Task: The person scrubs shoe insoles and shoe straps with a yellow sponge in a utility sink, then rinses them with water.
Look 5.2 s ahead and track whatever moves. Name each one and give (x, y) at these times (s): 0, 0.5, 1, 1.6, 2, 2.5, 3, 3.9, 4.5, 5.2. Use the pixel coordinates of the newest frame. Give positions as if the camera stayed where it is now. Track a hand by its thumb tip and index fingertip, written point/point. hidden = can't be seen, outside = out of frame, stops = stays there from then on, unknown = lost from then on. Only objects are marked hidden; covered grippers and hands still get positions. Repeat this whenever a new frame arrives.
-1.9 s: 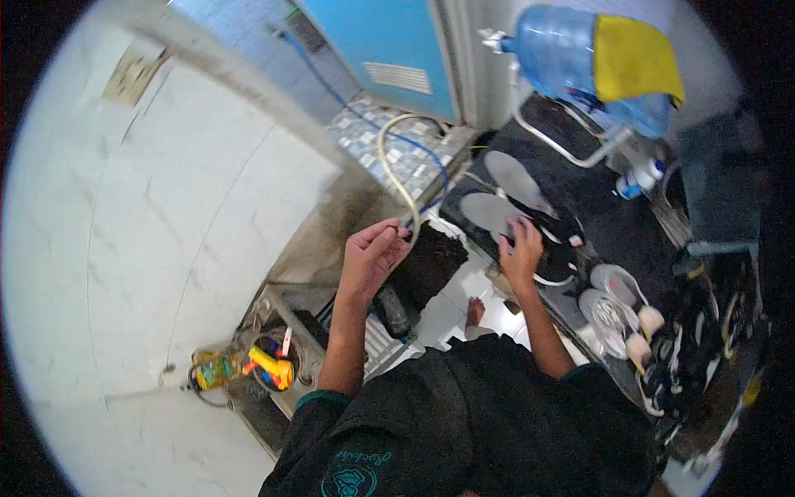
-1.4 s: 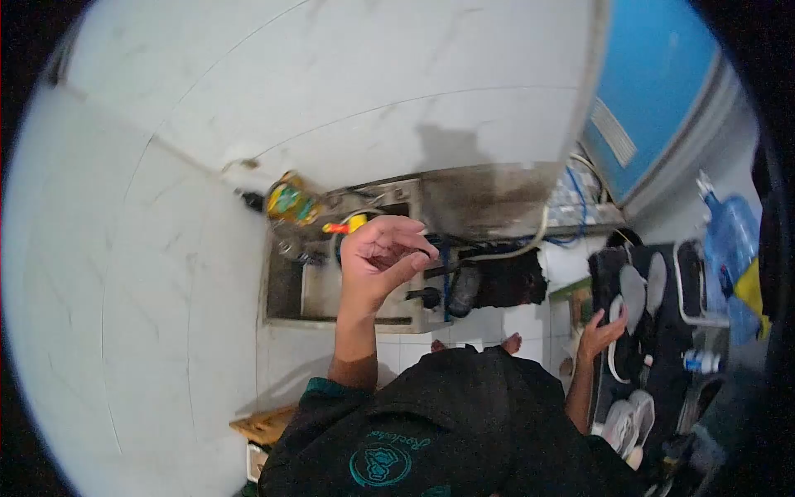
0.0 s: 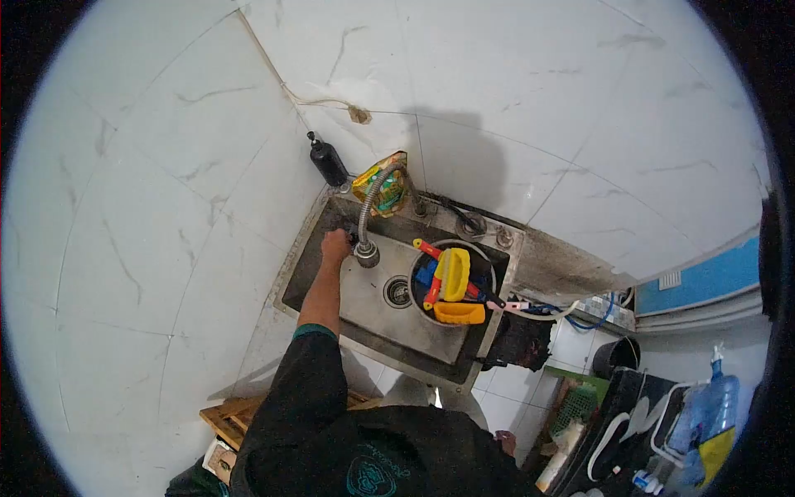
black shoelaces: hidden (360, 246) (344, 235) (297, 225) (321, 272) hidden hidden (363, 283) stops
left hand: (345, 238)/(344, 236) (356, 246)/(356, 242) (342, 233)/(343, 227) (283, 215)/(289, 209) (317, 255)/(330, 256) (360, 269)/(381, 271) (364, 259)/(384, 265) (359, 263)/(381, 267) (363, 267)/(383, 266) (365, 270)/(381, 272)
right hand: (497, 428)/(497, 429) (498, 424)/(499, 425) (491, 413)/(490, 416) (307, 234)/(310, 209) (316, 277)/(315, 256) (349, 291)/(366, 276) (389, 264)/(380, 264) (361, 278)/(370, 278) (363, 266)/(381, 261) (365, 280)/(377, 273)

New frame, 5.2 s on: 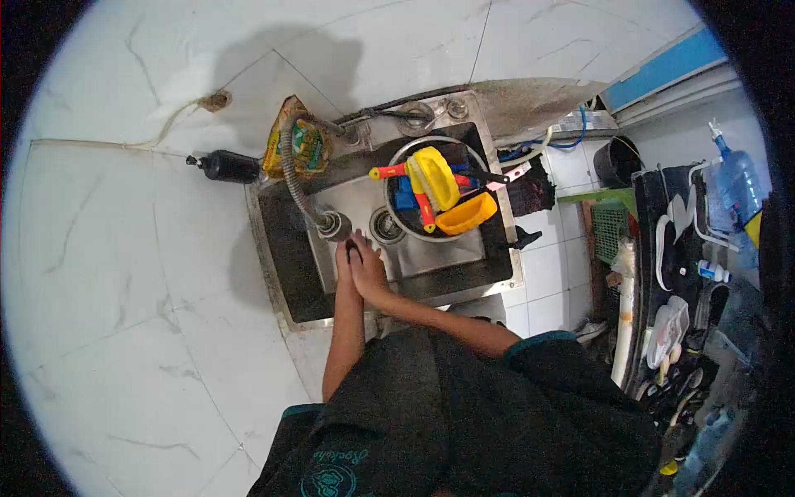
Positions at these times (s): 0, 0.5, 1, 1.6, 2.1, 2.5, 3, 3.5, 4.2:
black shoelaces: (352, 250) (372, 259) (408, 274) (362, 243) (354, 239) (341, 250) (359, 222) (351, 245) hidden
left hand: (342, 237)/(358, 226) (344, 231)/(361, 216) (440, 278)/(379, 239) (346, 232)/(350, 231) (343, 233)/(353, 223) (332, 234)/(343, 229) (339, 228)/(355, 216) (332, 228)/(346, 224) (341, 227)/(347, 217)

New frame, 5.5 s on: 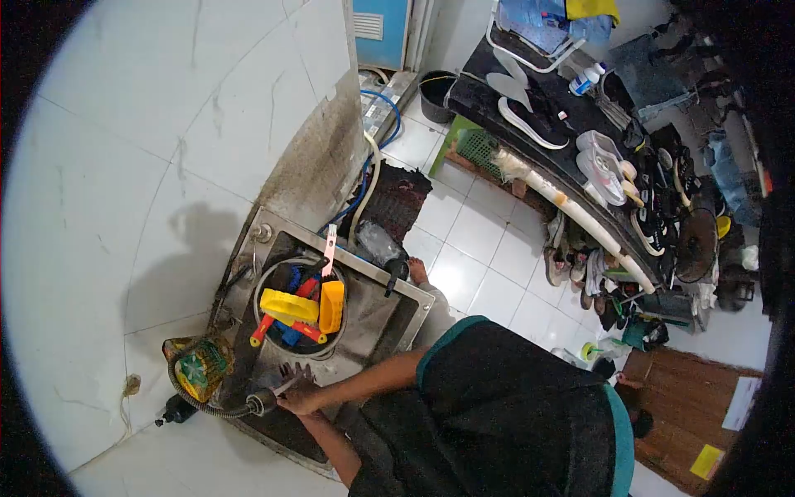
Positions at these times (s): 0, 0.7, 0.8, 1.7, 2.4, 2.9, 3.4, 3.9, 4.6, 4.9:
flexible metal faucet: (205, 405) (205, 405) (205, 405) (205, 405) (205, 405) (205, 405) (205, 405) (209, 409) (217, 417) (218, 402)
left hand: (280, 377)/(278, 362) (281, 371)/(282, 355) (281, 366)/(283, 354) (269, 371)/(273, 357) (285, 379)/(291, 365) (284, 374)/(296, 376) (281, 368)/(288, 364) (283, 385)/(296, 387) stops
right hand: (280, 372)/(281, 362) (274, 375)/(275, 366) (273, 376)/(274, 365) (296, 366)/(282, 357) (292, 377)/(289, 357) (340, 365)/(328, 359) (352, 368)/(346, 363) (268, 426)/(250, 400) (253, 436)/(250, 409) (254, 420)/(255, 394)

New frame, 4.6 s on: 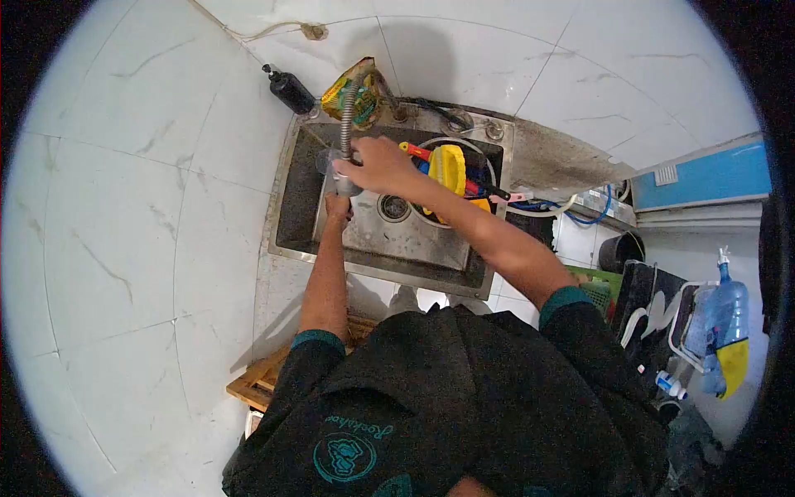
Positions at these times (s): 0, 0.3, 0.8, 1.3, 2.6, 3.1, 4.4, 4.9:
black shoelaces: (358, 204) (356, 201) hidden hidden (373, 198) (335, 213) hidden hidden
flexible metal faucet: (345, 127) (364, 125) (358, 122) (329, 118) (341, 124) stops
left hand: (346, 182)/(350, 195) (353, 179)/(356, 192) (393, 193)/(390, 185) (383, 197)/(373, 179) (371, 200)/(366, 191) (343, 213)/(332, 183) unknown
right hand: (337, 167)/(357, 159) (356, 166)/(378, 161) (347, 170)/(366, 168) (316, 161)/(334, 155) (374, 184)/(363, 190) (343, 186)/(352, 187) (408, 244)/(422, 238) (429, 246)/(439, 247)

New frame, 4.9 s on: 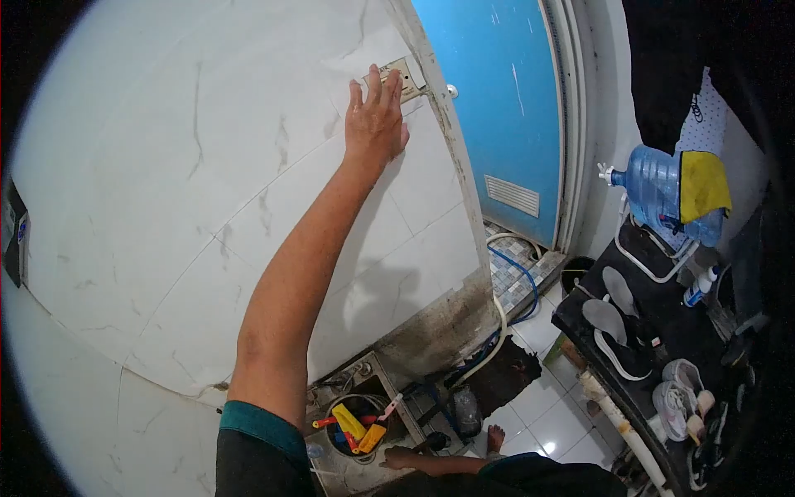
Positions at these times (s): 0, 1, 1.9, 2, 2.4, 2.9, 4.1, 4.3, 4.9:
black shoelaces: hidden (337, 461) (337, 474) (343, 474) (363, 474) (372, 473) (374, 467) stops
clear plastic cup: (306, 450) (306, 450) (306, 450) (306, 450) (304, 451) (312, 455) (301, 447) (285, 439) hidden
left hand: (400, 124)/(399, 81) (319, 476)/(322, 478) (320, 478)/(322, 479) (316, 477)/(316, 477) (310, 459)/(288, 457) (313, 457)/(296, 456) (313, 455)/(304, 446) (298, 439)/(292, 435) (260, 420)/(257, 409)
right hand: (378, 467)/(392, 461) (330, 463)/(343, 466) (326, 472)/(342, 475) (345, 471)/(359, 471) (357, 483)/(367, 483) (363, 479)/(372, 477) (365, 471)/(373, 472) stops

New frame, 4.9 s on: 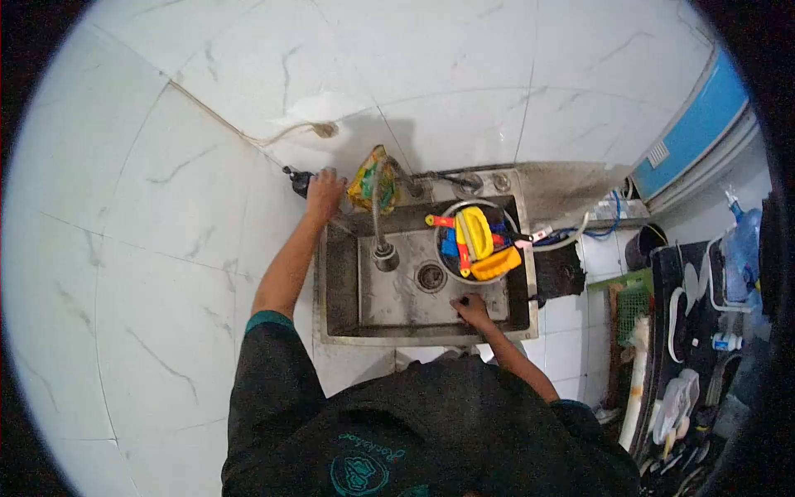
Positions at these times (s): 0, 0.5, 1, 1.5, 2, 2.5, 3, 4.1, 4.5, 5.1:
black shoelaces: (463, 301) (465, 303) (457, 292) (450, 294) (441, 297) (430, 300) (539, 299) (690, 343) (737, 359) (742, 368)
left hand: (338, 196)/(341, 180) (346, 200)/(354, 176) (346, 214)/(351, 171) (345, 202)/(339, 172) (330, 218)/(309, 203) (417, 307)/(413, 299) (517, 298)/(515, 290) (691, 328)/(683, 328) (749, 344)/(760, 312) unknown
right hand: (451, 302)/(457, 307) (453, 306)/(458, 307) (448, 285)/(456, 300) (447, 285)/(456, 293) (445, 287)/(454, 298) (431, 288)/(424, 286) (556, 309)/(548, 284) (711, 331)/(708, 325) (756, 334)/(755, 321) unknown

